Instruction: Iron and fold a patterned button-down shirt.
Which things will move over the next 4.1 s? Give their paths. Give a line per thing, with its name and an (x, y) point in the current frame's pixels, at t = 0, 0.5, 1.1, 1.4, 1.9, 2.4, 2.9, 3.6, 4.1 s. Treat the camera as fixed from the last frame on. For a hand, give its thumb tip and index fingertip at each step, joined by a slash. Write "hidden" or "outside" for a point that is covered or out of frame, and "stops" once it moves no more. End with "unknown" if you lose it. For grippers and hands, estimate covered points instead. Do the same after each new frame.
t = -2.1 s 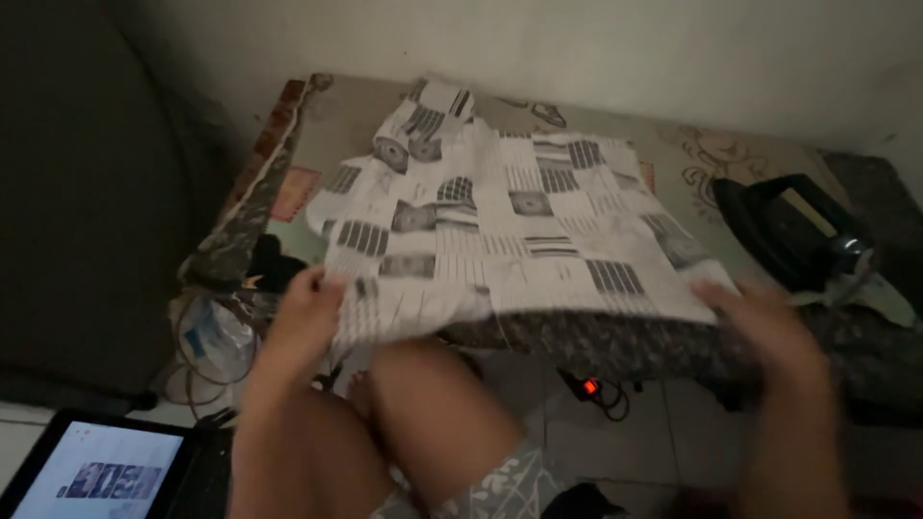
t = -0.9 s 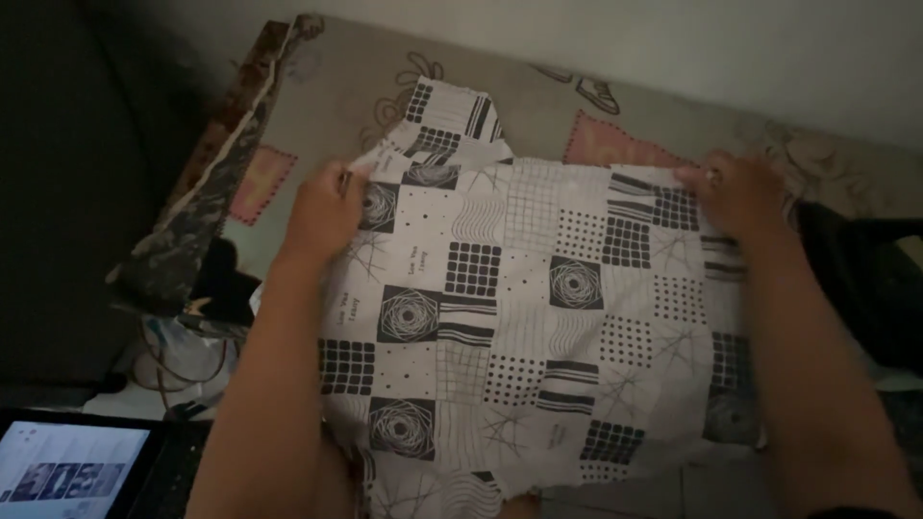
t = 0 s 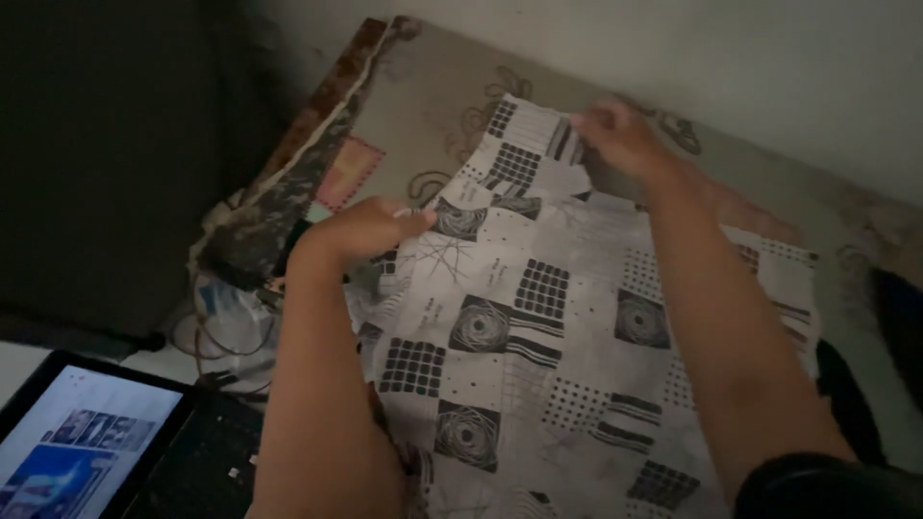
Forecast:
black and white patterned shirt: (574, 339) (576, 341) (579, 336) (582, 338) (590, 333) (585, 342) (583, 349) (568, 317) (583, 328)
left hand: (435, 217)/(411, 234) (455, 169)/(421, 182) (467, 159)/(446, 151) (472, 150)/(455, 156) (458, 161)/(439, 151) (535, 195)/(515, 159) (550, 156)/(533, 126) (496, 238)/(471, 189) (412, 307)/(346, 312)
right hand: (582, 122)/(600, 115) (556, 111)/(570, 116) (566, 94)/(596, 101) (519, 93)/(554, 84) (517, 86)/(540, 82) (563, 113)/(565, 128) (547, 125)/(571, 137) (737, 269)/(764, 238) (804, 414)/(838, 391)

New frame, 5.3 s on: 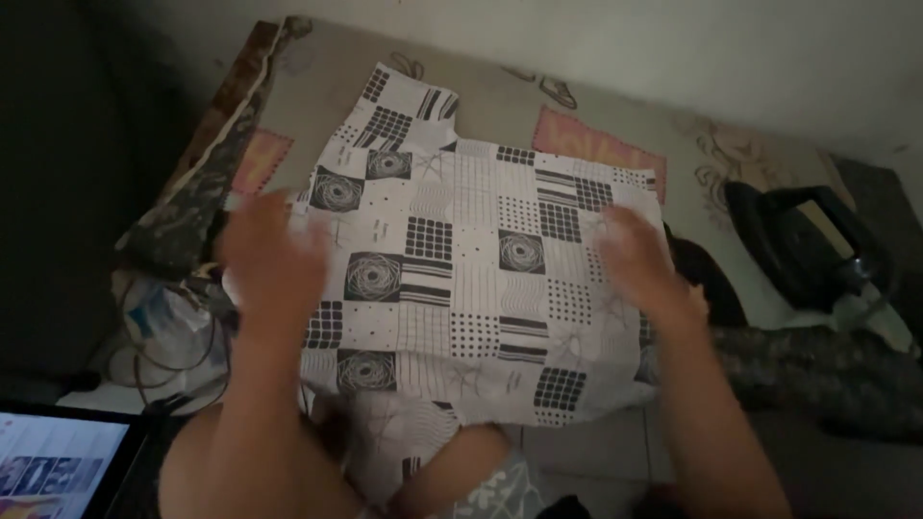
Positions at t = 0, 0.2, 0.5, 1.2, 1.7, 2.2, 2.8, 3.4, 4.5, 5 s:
black clothes iron: (805, 248) (805, 248) (805, 248) (637, 250) (619, 214) (549, 167) (471, 169) (394, 195) (425, 116) (430, 82)
left hand: (321, 233)/(289, 205) (393, 217)/(374, 177) (345, 190)/(310, 159) (376, 196)/(348, 164) (329, 204)/(288, 178) (289, 206)/(260, 206) (284, 223)/(253, 207) (270, 226)/(260, 224) (267, 219)/(263, 220) (266, 219)/(264, 220)
right hand: (610, 240)/(612, 221) (561, 225)/(567, 189) (674, 176)/(700, 161) (624, 225)/(668, 196) (585, 179)/(627, 170) (508, 142)/(553, 131) (430, 151)/(481, 128) (361, 187)/(403, 145) (387, 98)/(436, 63) (389, 44)/(452, 36)

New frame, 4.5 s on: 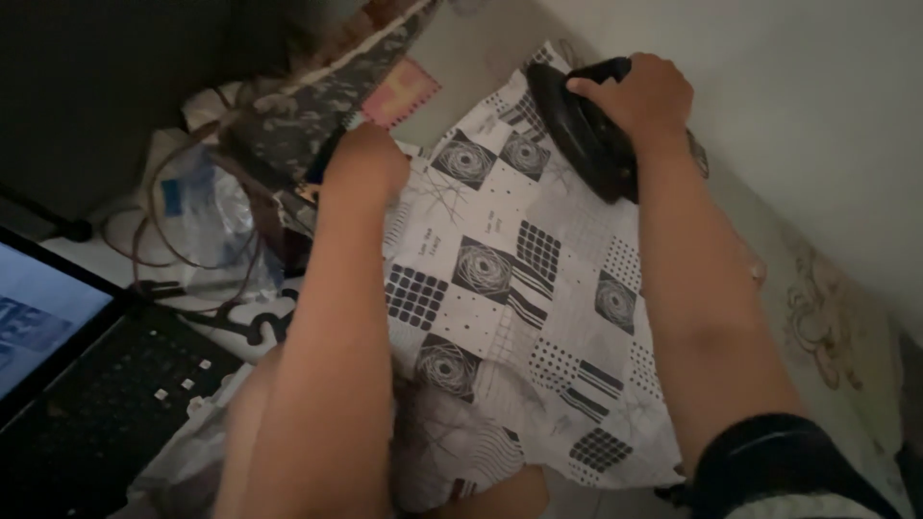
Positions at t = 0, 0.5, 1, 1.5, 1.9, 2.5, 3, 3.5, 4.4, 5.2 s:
black and white patterned shirt: (551, 296) (559, 290) (553, 288) (552, 287) (553, 296) (559, 297) (552, 283) (537, 279) (692, 341) (674, 256)
black clothes iron: (591, 130) (610, 97) (787, 319) (814, 450) (724, 374) (770, 322) (822, 398) (830, 430) stops
left hand: (388, 153)/(380, 150) (390, 154)/(384, 151) (407, 150)/(388, 151) (404, 145)/(382, 145) (419, 144)/(389, 135) (430, 140)/(399, 129) (440, 129)/(393, 120) (487, 117)/(470, 68) (587, 83)/(584, 94) unknown
right hand: (568, 94)/(630, 84) (593, 39)/(654, 63) (818, 265)/(853, 291) (824, 403)/(875, 414) (744, 352)/(796, 363) (799, 263)/(839, 298) (869, 363)/(905, 380) (752, 292)/(776, 285) unknown

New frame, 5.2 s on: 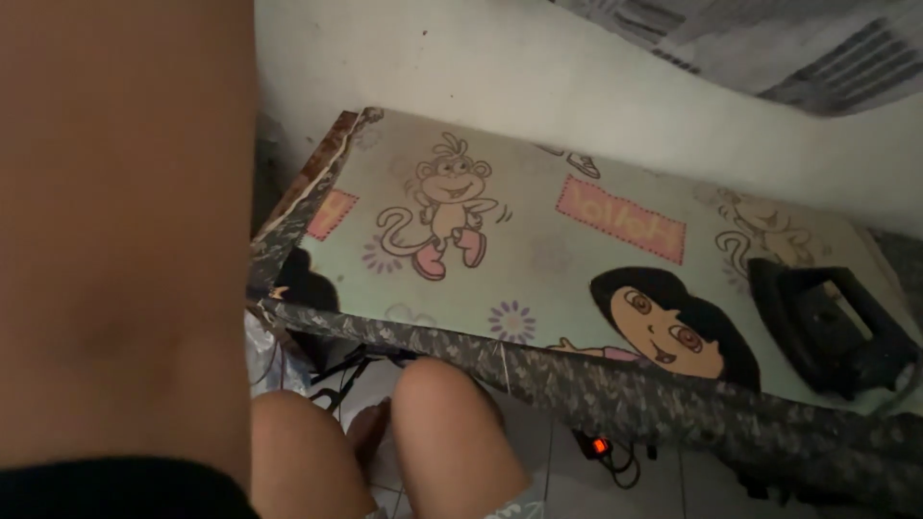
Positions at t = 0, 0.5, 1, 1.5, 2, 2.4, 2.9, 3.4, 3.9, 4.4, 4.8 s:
black and white patterned shirt: (546, 232) (566, 218) (578, 242) (573, 249) (556, 228) (547, 227) (535, 225) (522, 240) (526, 240) (526, 239) (538, 227)
black clothes iron: (825, 329) (825, 329) (825, 329) (840, 316) (658, 331) (642, 299) (554, 278) (477, 244) (444, 249) (428, 257) (431, 253)

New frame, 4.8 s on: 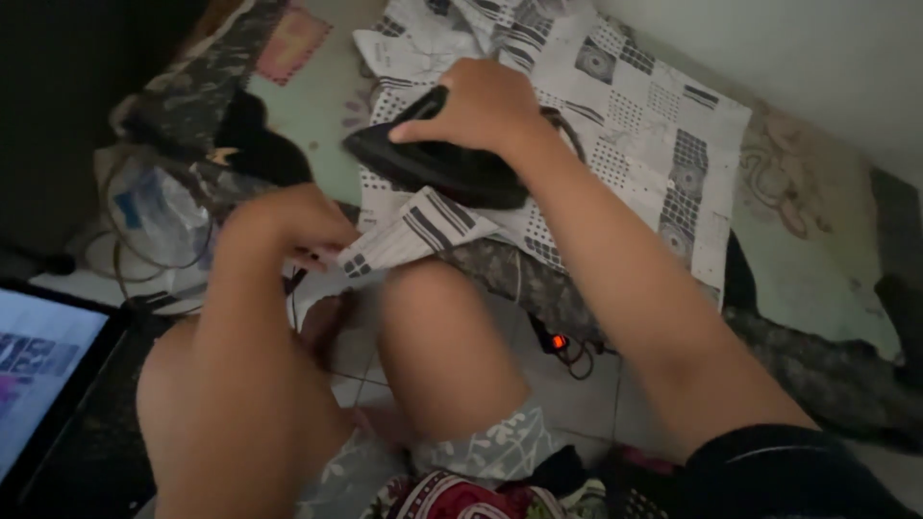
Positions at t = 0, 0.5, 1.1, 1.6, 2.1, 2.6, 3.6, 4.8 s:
black and white patterned shirt: (570, 137) (578, 142) (582, 154) (582, 155) (580, 153) (583, 165) (568, 149) (571, 150)
black clothes iron: (436, 156) (631, 232) (752, 266) (649, 281) (604, 263) (809, 300) (823, 270) (823, 270)
left hand: (360, 247)/(345, 249) (352, 240)/(344, 242) (346, 243)/(339, 247) (353, 247)/(337, 244) (351, 252)/(339, 250) (352, 248)/(339, 251) (353, 139)/(330, 154) (410, 136)/(389, 120)
right hand: (399, 138)/(454, 92) (597, 219)/(651, 204) (736, 229)/(802, 228) (628, 275)/(691, 272) (580, 258)/(640, 245) (812, 246)/(869, 288) (424, 244)/(408, 195) (490, 103)/(513, 105)

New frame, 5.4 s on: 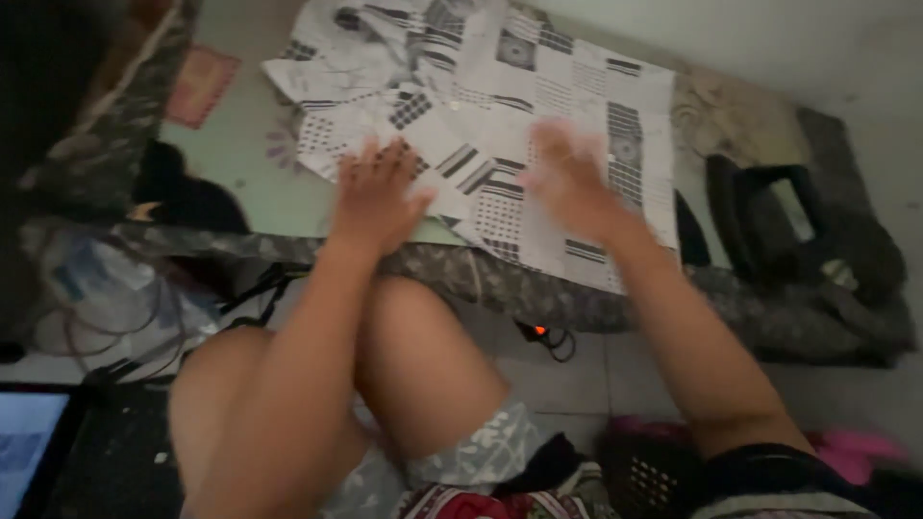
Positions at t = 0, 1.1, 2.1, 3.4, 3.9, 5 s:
black and white patterned shirt: (505, 137) (505, 137) (505, 137) (505, 137) (505, 137) (556, 241)
black clothes iron: (772, 223) (462, 164) (416, 173) (711, 258) (807, 235) (802, 251)
left hand: (428, 197)/(410, 152) (312, 166)/(295, 164) (263, 147)/(251, 157) (360, 162)/(344, 140) (352, 157)/(330, 145) (440, 363)/(420, 352)
right hand: (534, 181)/(545, 135) (438, 132)/(503, 111) (392, 152)/(450, 126) (700, 212)/(760, 214) (747, 226)/(792, 237) (756, 339)/(769, 345)

